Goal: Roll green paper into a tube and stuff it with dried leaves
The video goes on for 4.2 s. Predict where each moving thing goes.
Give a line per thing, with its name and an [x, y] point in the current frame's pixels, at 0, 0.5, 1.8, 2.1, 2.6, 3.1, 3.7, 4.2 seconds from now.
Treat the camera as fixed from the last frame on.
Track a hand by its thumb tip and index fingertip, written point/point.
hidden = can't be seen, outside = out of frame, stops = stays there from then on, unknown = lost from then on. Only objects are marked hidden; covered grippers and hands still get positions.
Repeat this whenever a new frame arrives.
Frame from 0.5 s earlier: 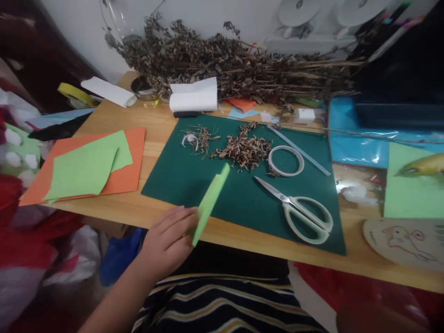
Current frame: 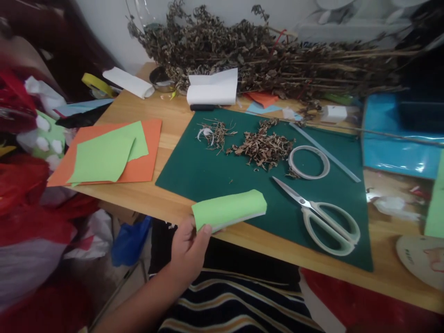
small green paper with tape strip: [230, 210] [213, 202] [228, 192] [227, 183] [233, 212] [233, 209] [231, 205] [231, 205]
left hand: [205, 223]/[206, 224] [203, 238]/[211, 243] [245, 179]/[252, 173] [217, 200]/[219, 185] [235, 236]/[231, 200] [235, 217]/[233, 195] [236, 217]/[235, 198] [235, 213]/[235, 196]

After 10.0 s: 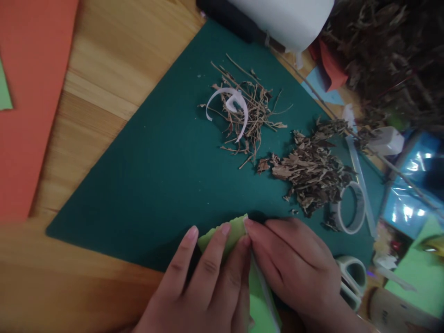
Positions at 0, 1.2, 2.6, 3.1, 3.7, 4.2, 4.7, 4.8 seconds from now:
small green paper with tape strip: [255, 286] [249, 331] outside hidden hidden hidden hidden hidden
left hand: [246, 299]/[248, 261] [256, 255]/[228, 219] unknown
right hand: [261, 237]/[247, 227] [262, 257]/[260, 236] [328, 326]/[330, 325] unknown

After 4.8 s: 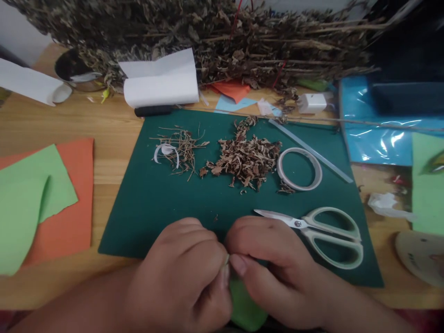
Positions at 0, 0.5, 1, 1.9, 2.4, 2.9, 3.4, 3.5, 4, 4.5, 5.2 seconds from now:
small green paper with tape strip: [242, 302] [240, 299] [240, 293] [234, 300] [244, 292] [246, 301] [252, 309] [253, 310] stops
left hand: [217, 258]/[213, 288] [221, 243]/[211, 273] [219, 243]/[208, 273] [220, 246]/[208, 274] [218, 251]/[214, 271] [221, 255]/[218, 279] [226, 263]/[224, 287] [223, 262]/[225, 286] [239, 277]/[229, 286] [238, 277]/[232, 286] [238, 273]/[229, 289]
right hand: [236, 260]/[255, 288] [237, 247]/[243, 269] [233, 244]/[253, 266] [230, 242]/[252, 267] [232, 246]/[242, 264] [224, 261]/[244, 265] [229, 270]/[251, 272] [231, 272]/[253, 272] [234, 277]/[259, 272] [232, 273]/[256, 273] [231, 275]/[256, 273]

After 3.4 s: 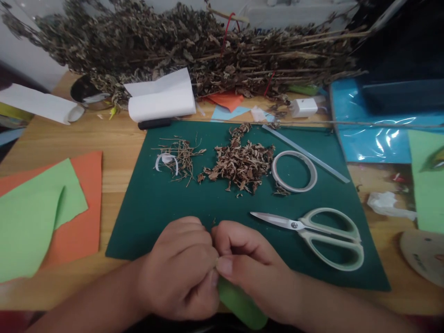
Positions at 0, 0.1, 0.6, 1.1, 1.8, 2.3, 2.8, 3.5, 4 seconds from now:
small green paper with tape strip: [238, 302] [240, 303] [241, 304] [243, 303] [241, 303] [242, 304] [241, 306] [230, 302] [222, 306]
left hand: [216, 261]/[216, 283] [215, 261]/[217, 283] [226, 272]/[220, 283] [226, 272]/[223, 282] [225, 269]/[220, 285] [226, 268]/[223, 282] [223, 274]/[222, 285] [225, 262]/[218, 281] [212, 257]/[209, 281]
right hand: [218, 267]/[239, 268] [219, 268]/[241, 269] [222, 272]/[246, 269] [220, 269]/[244, 269] [220, 271]/[245, 270] [223, 272]/[248, 271] [218, 276]/[244, 275] [223, 264]/[227, 271] [228, 268]/[212, 267]

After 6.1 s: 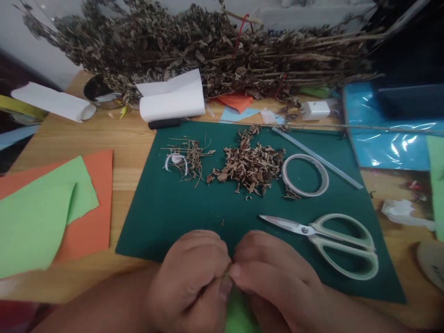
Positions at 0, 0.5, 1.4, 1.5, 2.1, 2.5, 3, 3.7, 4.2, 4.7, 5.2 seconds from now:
small green paper with tape strip: [238, 313] [237, 314] [236, 308] [235, 308] [236, 308] [236, 310] [237, 312] [229, 310] [228, 304] [228, 303] [227, 296]
left hand: [236, 276]/[225, 295] [236, 273]/[221, 294] [224, 261]/[220, 289] [223, 262]/[218, 288] [225, 263]/[222, 286] [225, 259]/[222, 282] [222, 265]/[224, 291] [221, 267]/[222, 286] [220, 259]/[219, 277] [223, 255]/[224, 277] [222, 245]/[221, 263]

